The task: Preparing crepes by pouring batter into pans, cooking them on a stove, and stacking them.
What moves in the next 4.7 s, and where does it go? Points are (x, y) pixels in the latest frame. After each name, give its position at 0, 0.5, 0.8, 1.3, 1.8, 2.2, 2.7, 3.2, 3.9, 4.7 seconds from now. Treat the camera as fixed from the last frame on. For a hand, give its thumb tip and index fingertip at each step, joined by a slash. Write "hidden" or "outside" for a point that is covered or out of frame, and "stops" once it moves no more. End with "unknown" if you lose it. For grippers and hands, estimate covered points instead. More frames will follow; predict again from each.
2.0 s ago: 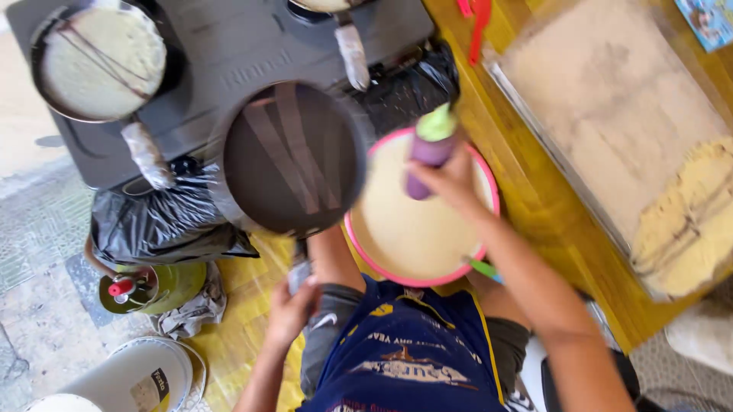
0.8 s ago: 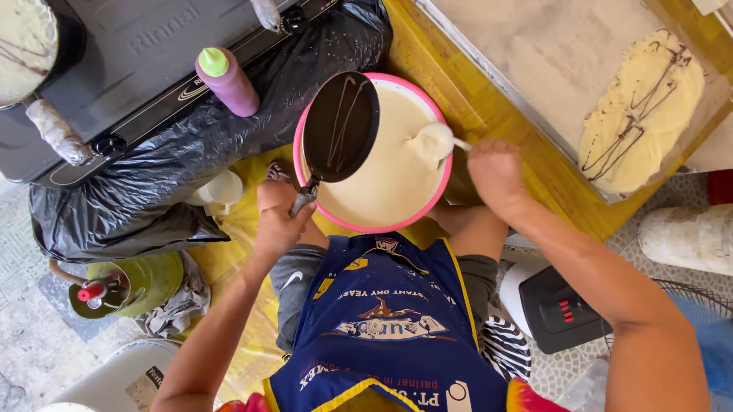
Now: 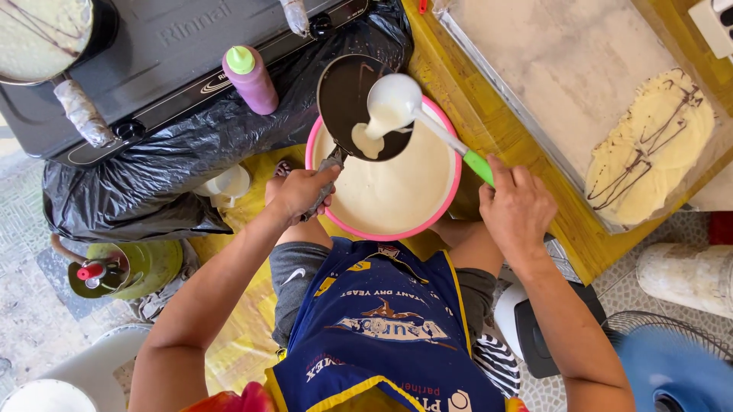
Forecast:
black frying pan with wrapped handle: (360, 105) (365, 101) (403, 99) (428, 145) (414, 143) (406, 136) (395, 148) (377, 129) outside outside
black frying pan with wrapped handle: (294, 15) (294, 15) (294, 15) (294, 15) (294, 15) (294, 15) (294, 15) (294, 15) outside (710, 152)
ladle with green handle: (441, 132) (436, 124) (436, 141) (479, 134) (494, 148) (449, 201) (438, 216) (452, 222) stops
crepe with chocolate lines: outside outside outside outside outside outside outside outside outside (697, 159)
left hand: (338, 170)/(332, 191) (357, 194)/(365, 208) (374, 171)/(378, 195) (381, 212)/(372, 227) (365, 212)/(354, 226) (336, 205)/(312, 201) (342, 207)/(324, 203) (332, 195)/(316, 198) (324, 59)/(332, 90) (323, 41)/(362, 70)
right hand: (495, 185)/(492, 159) (505, 185)/(498, 159) (489, 196)/(489, 169) (507, 194)/(519, 172) (521, 204)/(533, 186) (477, 229)/(476, 213) (458, 231)/(453, 220) (438, 182)/(452, 187) outside (626, 235)/(621, 232)

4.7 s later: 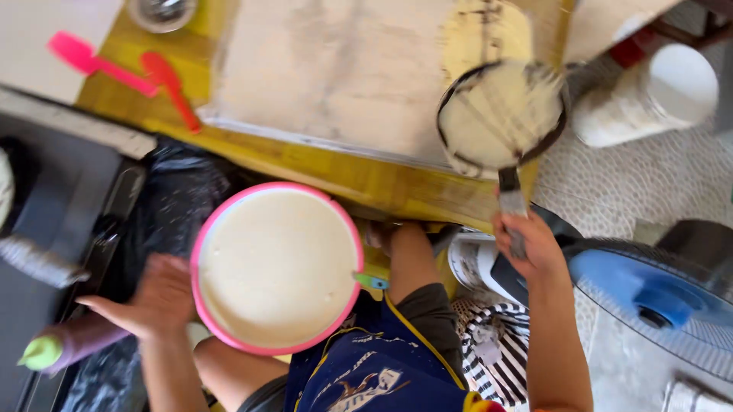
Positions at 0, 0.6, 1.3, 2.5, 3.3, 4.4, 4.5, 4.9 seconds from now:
black frying pan with wrapped handle: (502, 118) (506, 35) outside (294, 319) outside (219, 321) (214, 315) (220, 315)
purple squeeze bottle with green cap: (74, 341) (74, 341) hidden (372, 309) (102, 330) (80, 339) stops
ladle with green handle: (368, 280) (368, 280) (368, 280) (368, 280) hidden (338, 241) (344, 239) (307, 287)
crepe with chocolate lines: (502, 118) (473, 88) stops
left hand: (91, 296)/(162, 265) (262, 306)/(294, 309) outside (330, 374)/(325, 376) outside (245, 380)/(227, 405) (237, 375)/(216, 397) (239, 356)/(240, 369)
right hand: (500, 215)/(496, 211) (534, 132)/(547, 95) (207, 352)/(225, 355) (355, 349)/(359, 299) (111, 359)/(89, 312) (377, 234)/(376, 233) (385, 235)/(389, 229) (369, 287)/(356, 264)

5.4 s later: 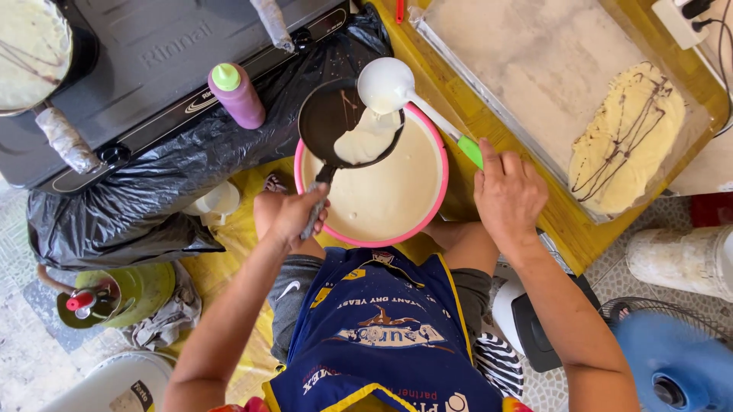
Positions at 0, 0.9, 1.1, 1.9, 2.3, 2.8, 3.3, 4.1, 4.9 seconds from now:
black frying pan with wrapped handle: (349, 124) (406, 160) (416, 151) (381, 148) (384, 146) (383, 143) (360, 144) outside hidden
black frying pan with wrapped handle: (26, 51) (26, 51) (26, 51) (26, 51) (26, 51) (26, 51) (26, 51) outside (703, 136)
ladle with green handle: (438, 120) (448, 151) (454, 146) (472, 170) (433, 206) (420, 220) (426, 223) (437, 227) (437, 227)
crepe with chocolate lines: (29, 53) (29, 53) (29, 53) (29, 53) (29, 53) (29, 53) (29, 53) outside (732, 131)
left hand: (324, 188)/(328, 206) (369, 198)/(359, 212) (367, 210)/(358, 221) (337, 213)/(319, 211) (317, 207)/(303, 204) (317, 206)/(310, 199) (347, 222)/(346, 226) (102, 119)/(116, 137) unknown
right hand: (486, 173)/(482, 145) (483, 196)/(489, 172) (487, 196)/(496, 174) (497, 210)/(504, 192) (459, 230)/(455, 217) (438, 233)/(433, 224) (305, 215)/(309, 217) outside (608, 215)/(627, 214)

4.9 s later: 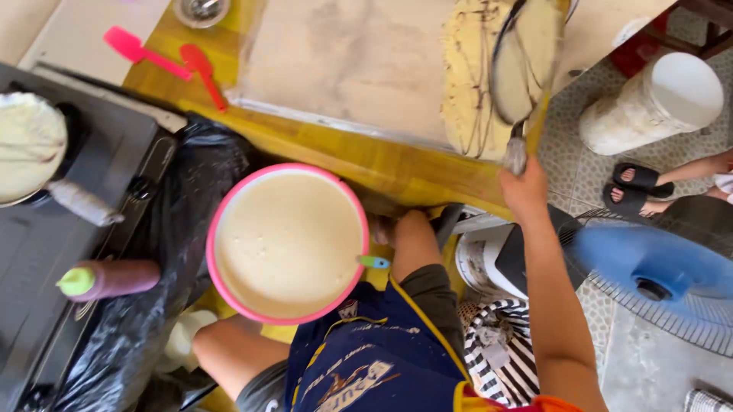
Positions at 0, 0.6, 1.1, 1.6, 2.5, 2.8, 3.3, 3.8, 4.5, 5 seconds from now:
black frying pan with wrapped handle: (527, 59) (493, 37) (339, 17) outside outside outside (12, 185) outside (310, 256) (275, 252)
purple squeeze bottle with green cap: (111, 279) (111, 279) (111, 279) hidden hidden hidden hidden (104, 280) (342, 245) (346, 247)
crepe with chocolate lines: (529, 59) (488, 66) (488, 66) (484, 64) (482, 74) stops
right hand: (498, 172)/(514, 160) (517, 122)/(533, 92) (412, 122)/(382, 135) (492, 56)/(499, 48) (512, 32)/(514, 19) (513, 83)/(513, 77) (347, 199)/(339, 177) (93, 313)/(103, 261) (333, 277)/(331, 233) (320, 268)/(331, 222)

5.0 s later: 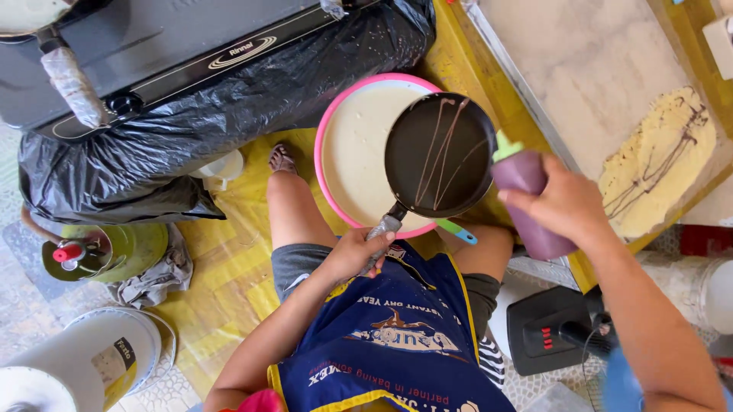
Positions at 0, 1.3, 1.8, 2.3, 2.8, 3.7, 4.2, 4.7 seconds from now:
black frying pan with wrapped handle: (441, 154) (380, 141) (382, 112) (383, 98) (395, 92) (463, 140) (428, 117) (422, 137)
purple squeeze bottle with green cap: (530, 200) (268, 58) stops
ladle with green handle: (456, 231) (452, 192) (488, 175) (474, 133) (480, 134) (516, 138) (474, 193) (454, 211)
left hand: (392, 233)/(386, 250) (345, 220)/(325, 235) (333, 180)/(306, 183) (352, 157)/(344, 182) (379, 189)/(384, 204) (405, 212)/(394, 226) (356, 191)/(329, 188) (351, 195)/(329, 190)
right hand: (497, 200)/(525, 171) (467, 200)/(466, 200) (534, 206)/(537, 192) (520, 190)/(525, 164) (531, 199)/(536, 171) (544, 207)/(557, 192) (505, 229)/(507, 216) (480, 233)/(473, 219)

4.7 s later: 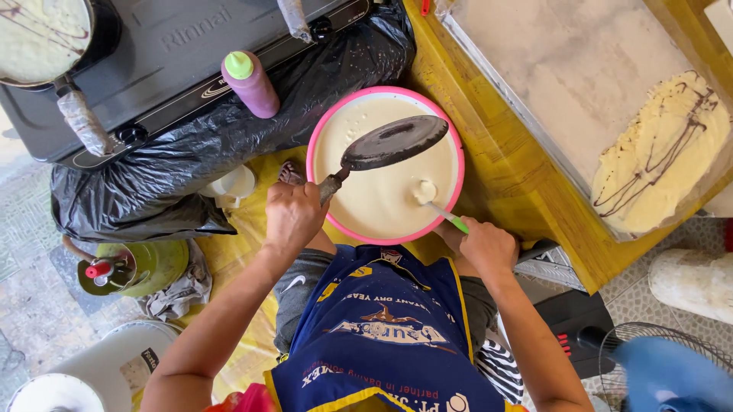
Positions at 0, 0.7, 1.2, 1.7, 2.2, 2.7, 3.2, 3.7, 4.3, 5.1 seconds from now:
black frying pan with wrapped handle: (292, 17) (292, 17) outside outside outside (717, 144) (723, 8) (13, 114) (267, 137) (393, 144)
black frying pan with wrapped handle: (394, 142) (387, 132) (359, 104) outside outside (263, 8) outside stops
purple squeeze bottle with green cap: (251, 85) (251, 85) (251, 85) (251, 85) (251, 85) (251, 85) (251, 85) (251, 85) (384, 147) (497, 199)
ladle with green handle: (444, 213) (453, 228) stops
crepe with chocolate lines: hidden outside outside outside outside (585, 141) stops
left hand: (332, 202)/(309, 199) (333, 199)/(314, 198) (350, 181)/(342, 198) outside outside outside (429, 143)/(429, 141) (238, 225)/(226, 218) (295, 235)/(293, 249) (372, 232)/(368, 244)
right hand: (469, 234)/(463, 220) (459, 173)/(464, 170) outside (543, 106)/(511, 93) (631, 249)/(628, 236) (644, 238)/(685, 219) (609, 154)/(568, 161) (283, 123)/(290, 122) (355, 159)/(375, 111) (460, 198)/(491, 168)

